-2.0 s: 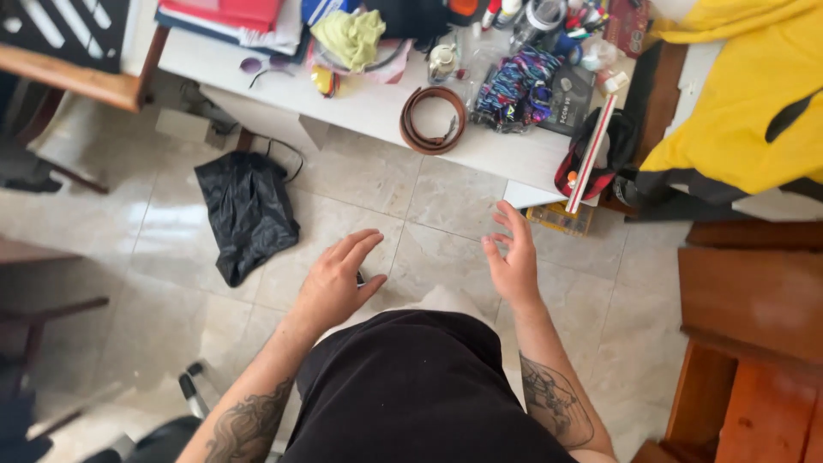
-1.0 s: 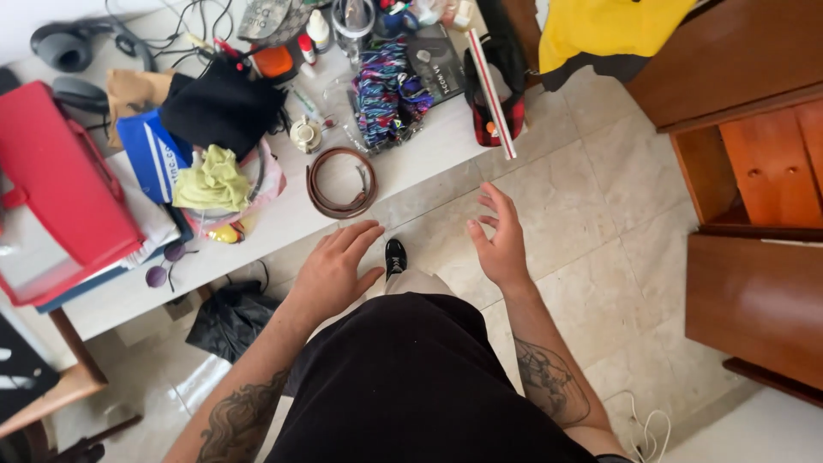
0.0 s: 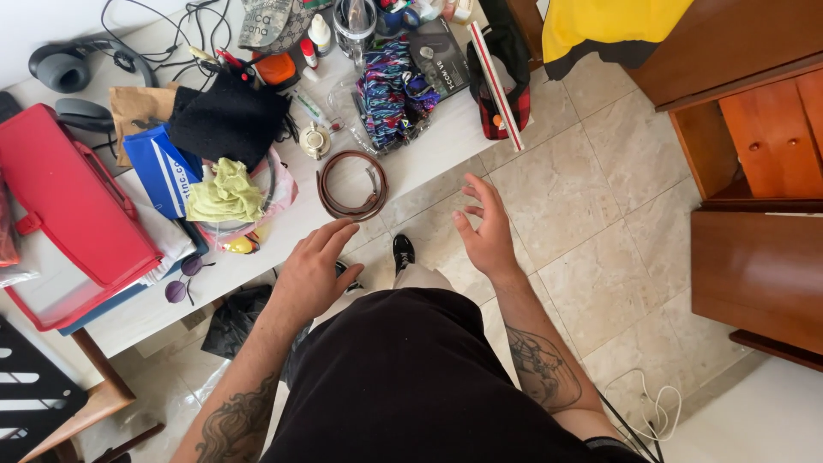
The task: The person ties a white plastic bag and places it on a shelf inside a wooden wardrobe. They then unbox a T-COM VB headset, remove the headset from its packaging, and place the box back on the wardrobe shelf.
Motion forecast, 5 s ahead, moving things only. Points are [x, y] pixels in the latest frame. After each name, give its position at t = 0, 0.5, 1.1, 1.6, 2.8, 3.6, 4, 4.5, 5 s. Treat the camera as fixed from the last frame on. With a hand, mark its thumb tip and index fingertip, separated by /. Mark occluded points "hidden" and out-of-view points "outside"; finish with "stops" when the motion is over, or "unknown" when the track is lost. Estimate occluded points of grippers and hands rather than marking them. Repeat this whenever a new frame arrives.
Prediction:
black T-COM VB headset box: [438, 62] [438, 62] [438, 62] [438, 62] [442, 63] [426, 101] [412, 123] [432, 187] [462, 187]
small gray bottle-like item: [428, 60] [428, 60] [434, 60] [422, 63] [405, 80] hidden hidden hidden hidden
left hand: [358, 267]/[357, 226] [354, 257]/[355, 217] [407, 182]/[397, 142] [399, 170]/[386, 135] [402, 158]/[392, 121] [400, 117]/[390, 108] [371, 151]/[354, 129] [395, 214]/[366, 185] [414, 211]/[395, 180]
right hand: [457, 213]/[468, 177] [456, 210]/[468, 178] [435, 96]/[439, 78] [419, 91]/[422, 77] [432, 100]/[462, 40] [444, 84]/[433, 70] [464, 108]/[470, 102] [474, 195]/[479, 170] [502, 195]/[500, 174]

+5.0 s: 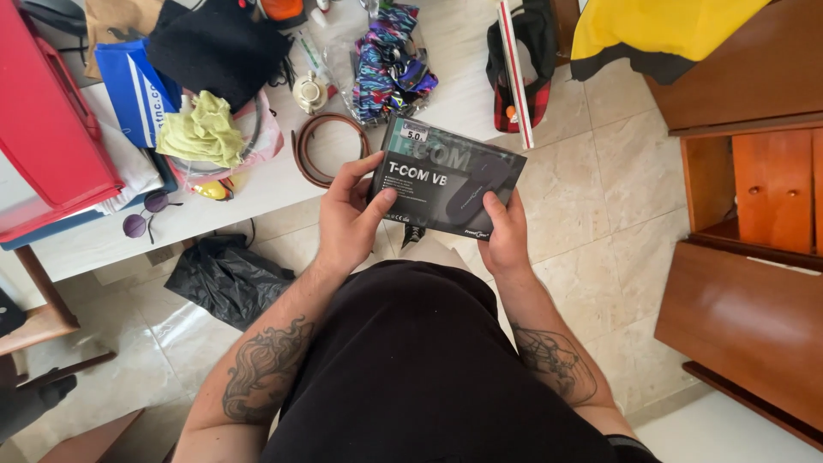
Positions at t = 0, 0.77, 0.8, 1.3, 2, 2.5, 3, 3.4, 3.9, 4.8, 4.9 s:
black T-COM VB headset box: [447, 177] [461, 188] [460, 188] [468, 204] [479, 205] stops
left hand: [391, 193]/[377, 156] [392, 197]/[392, 155] [394, 199]/[392, 154] [411, 222]/[403, 164] [415, 208]/[424, 178] [420, 212]/[430, 185] [421, 213]/[431, 187] [422, 215]/[433, 190] [420, 215]/[431, 190] stops
right hand: [488, 194]/[492, 172] [527, 188]/[499, 174] [527, 188]/[498, 176] [519, 202]/[496, 197] [533, 197]/[519, 179] [529, 198]/[516, 183] stops

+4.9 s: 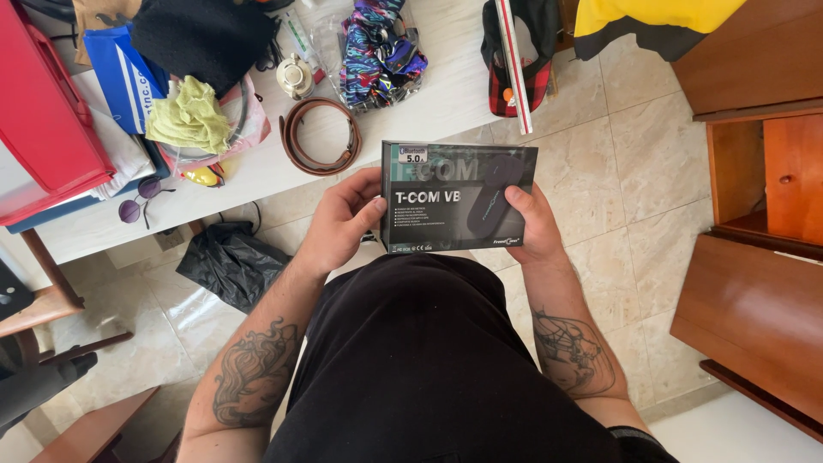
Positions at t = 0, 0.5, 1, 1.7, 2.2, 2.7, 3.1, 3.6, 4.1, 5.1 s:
black T-COM VB headset box: [458, 197] [458, 199] [456, 199] [431, 188] [426, 181] [422, 178] [438, 185] [449, 186] [454, 163] [415, 216]
left hand: [386, 199]/[400, 172] [386, 201]/[402, 173] [384, 202]/[400, 173] [379, 193]/[362, 151] [365, 170]/[380, 173] [367, 171]/[380, 166] [388, 214]/[374, 152] [428, 232]/[391, 136] [451, 241]/[425, 147] [390, 145]/[402, 144]
right hand: [506, 187]/[498, 171] [507, 189]/[500, 175] [504, 188]/[497, 174] [485, 180]/[495, 138] [449, 253]/[505, 131] [439, 231]/[489, 132] [443, 221]/[464, 176] [496, 172]/[500, 148] [494, 163]/[479, 146] [442, 172]/[415, 189]

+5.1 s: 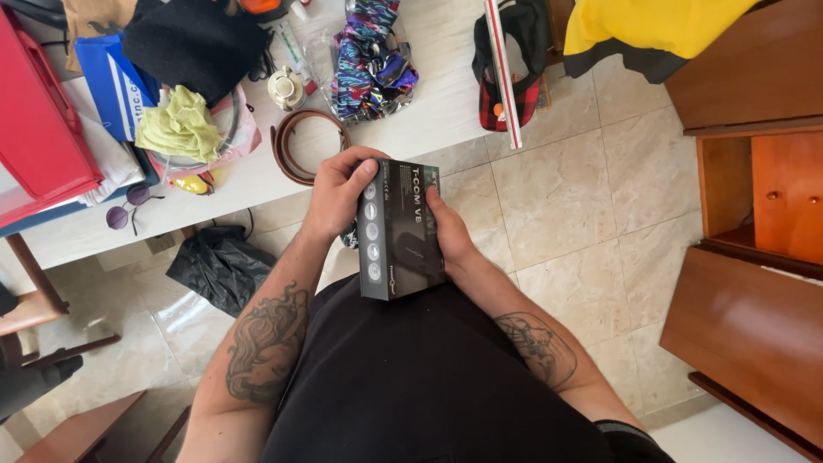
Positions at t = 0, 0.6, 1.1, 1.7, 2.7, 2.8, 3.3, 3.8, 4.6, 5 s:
black T-COM VB headset box: [401, 229] [424, 182] [446, 201] [420, 244] [415, 229] [408, 224] [443, 192] [452, 197] [451, 198] [444, 206]
left hand: [377, 159]/[389, 158] [393, 178]/[388, 146] [418, 206]/[430, 187] [441, 219]/[421, 169] [378, 182]/[383, 165] [361, 176]/[374, 158] [374, 192]/[373, 150] [390, 209]/[390, 167] [401, 209]/[407, 166] [399, 216]/[396, 187]
right hand: [431, 186]/[404, 201] [466, 156]/[435, 163] [491, 166]/[438, 150] [447, 177]/[426, 163] [479, 173]/[471, 181] [489, 169]/[480, 177] [580, 164]/[558, 161] [600, 173]/[576, 167] [596, 172]/[574, 168] [583, 176]/[560, 173]

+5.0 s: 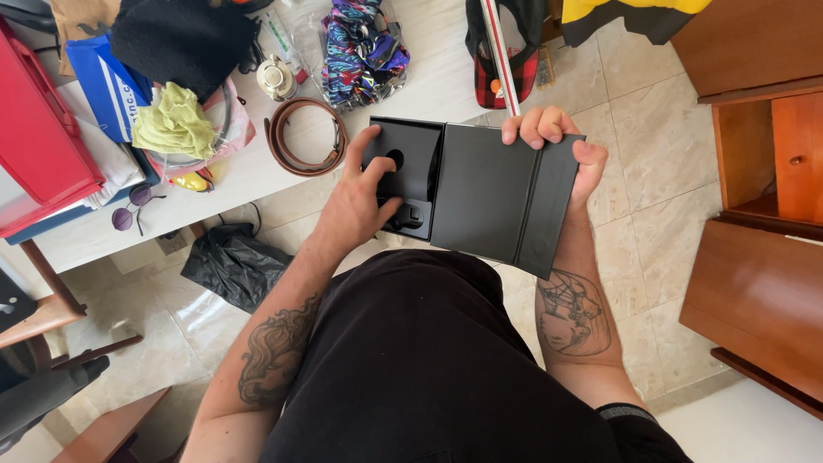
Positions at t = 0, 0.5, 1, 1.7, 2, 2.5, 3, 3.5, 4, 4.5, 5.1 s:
black T-COM VB headset box: [440, 188] [439, 198] [436, 202] [438, 201] [439, 191] [442, 208] [452, 205] [450, 175] [448, 133] [442, 101] [464, 77]
black box insert tray: [404, 175] [402, 182] [401, 186] [401, 189] [403, 192] [395, 211] [403, 188] [407, 155] [415, 115] [395, 71] [414, 40]
small translucent bag with headset part: hidden hidden hidden hidden hidden hidden hidden hidden hidden [408, 72] [435, 85]
left hand: [397, 202]/[391, 172] [401, 203]/[384, 179] [400, 215]/[397, 181] [394, 218]/[386, 184] [397, 211]/[381, 186] [389, 209]/[386, 181] [390, 190]/[394, 184] [397, 162]/[403, 155] [407, 168]/[395, 107] [385, 109]/[380, 73] [414, 79]/[389, 69]
right hand: [581, 146]/[557, 146] [569, 168]/[546, 165] [560, 182]/[538, 178] [550, 159]/[535, 155] [507, 153]/[488, 133] [517, 149]/[513, 149] [526, 137]/[520, 137] [536, 117]/[532, 116] [524, 76]/[523, 74] [510, 35]/[513, 27] outside

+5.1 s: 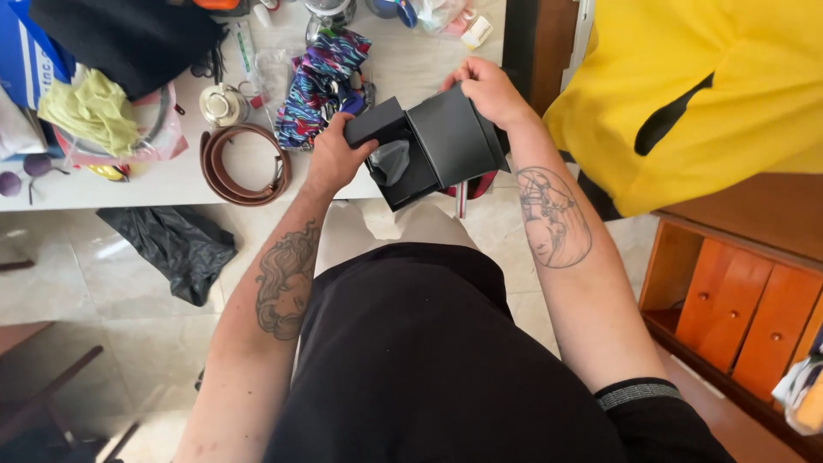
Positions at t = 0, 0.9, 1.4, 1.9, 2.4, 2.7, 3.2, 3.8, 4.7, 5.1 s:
black T-COM VB headset box: [428, 152] [438, 134] stops
black box insert tray: [374, 122] [378, 114] [378, 112] [386, 120] [399, 106] stops
small translucent bag with headset part: [390, 161] [396, 162] [409, 168] [437, 146] [441, 136] [461, 113] [411, 139] [421, 126] [422, 133] [439, 123]
left hand: [374, 142]/[354, 120] [383, 130]/[360, 122] [382, 131]/[360, 124] [387, 151]/[362, 124] [376, 135]/[366, 126] [387, 132]/[398, 144] [397, 133]/[402, 133] [392, 129]/[401, 121] [401, 128]/[396, 128] [419, 151]/[400, 123]
right hand: [465, 86]/[470, 86] [406, 174]/[393, 150] [418, 170]/[423, 166] [435, 149]/[445, 130] [434, 143]/[452, 119] [450, 124]/[468, 112] [428, 152]/[425, 113] [425, 138]/[432, 122] [432, 131]/[433, 129] [431, 136]/[439, 119]

